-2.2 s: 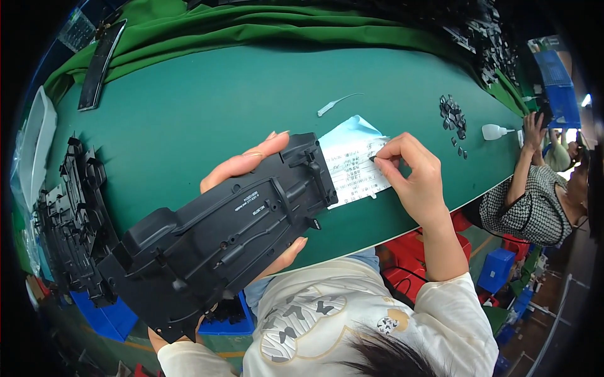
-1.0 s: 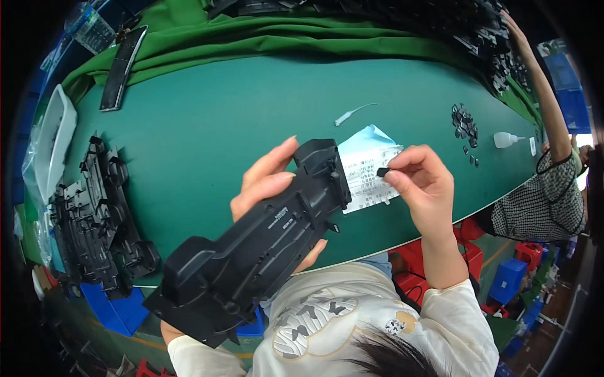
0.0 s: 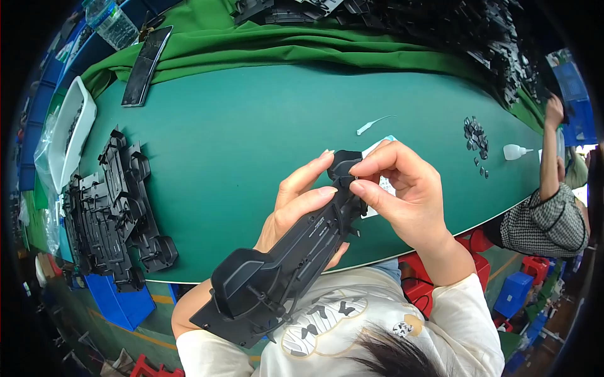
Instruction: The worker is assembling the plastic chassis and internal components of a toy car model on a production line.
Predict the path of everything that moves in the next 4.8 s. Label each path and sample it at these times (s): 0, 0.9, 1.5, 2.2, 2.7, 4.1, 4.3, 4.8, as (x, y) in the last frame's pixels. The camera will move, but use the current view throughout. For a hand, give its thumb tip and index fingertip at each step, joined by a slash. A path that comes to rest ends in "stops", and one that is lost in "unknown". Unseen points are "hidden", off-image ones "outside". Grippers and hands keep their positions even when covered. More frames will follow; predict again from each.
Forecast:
small black plastic piece: (353, 181) (347, 183) (345, 184) (339, 182) (339, 178) (344, 176) (343, 175) (341, 172)
left hand: (355, 247)/(332, 188) (355, 245)/(337, 188) (357, 242)/(336, 191) (351, 239)/(336, 189) (355, 239)/(332, 189) (356, 235)/(326, 182) (355, 237)/(322, 178) (349, 227)/(325, 174)
right hand: (355, 188)/(359, 173) (354, 189)/(362, 181) (354, 190)/(361, 182) (348, 187)/(353, 178) (346, 185)/(352, 171) (346, 184)/(354, 177) (344, 183)/(354, 178) (342, 180)/(352, 175)

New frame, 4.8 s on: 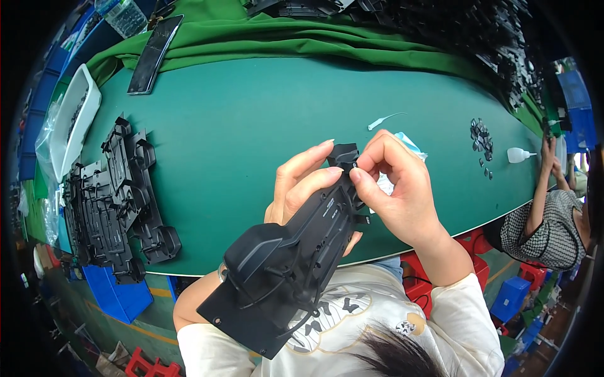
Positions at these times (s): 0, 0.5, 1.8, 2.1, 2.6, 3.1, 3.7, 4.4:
black toy car chassis: (294, 247) (264, 210) (133, 160) (141, 168) (82, 226) stops
black toy car chassis: hidden outside outside outside outside outside outside (345, 127)
left hand: (359, 223)/(340, 167) (348, 225)/(298, 123) (127, 161)/(124, 169) (135, 163)/(135, 161) (74, 214)/(77, 212) (74, 243)/(65, 234) (257, 190)/(259, 171) (320, 130)/(340, 123)
right hand: (354, 174)/(364, 171) (440, 163)/(439, 148) (159, 164)/(171, 165) (147, 178)/(160, 167) (85, 232)/(97, 212) (274, 15)/outside outside (391, 134)/(380, 129)

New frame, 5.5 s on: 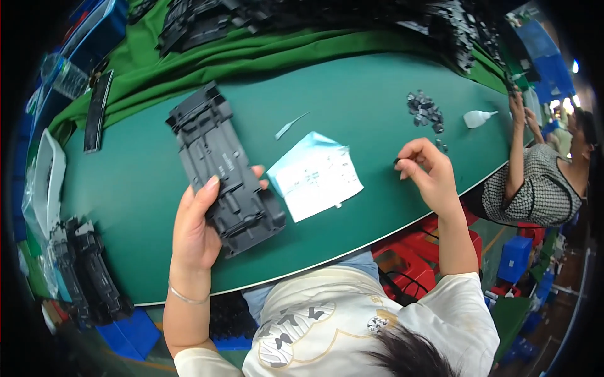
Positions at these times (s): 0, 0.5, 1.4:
black toy car chassis: (225, 170) (210, 179) (210, 180)
small black plastic piece: (396, 162) (343, 167) (336, 166)
right hand: (401, 162)/(403, 156) (355, 169)/(352, 163) (355, 169)/(349, 164)

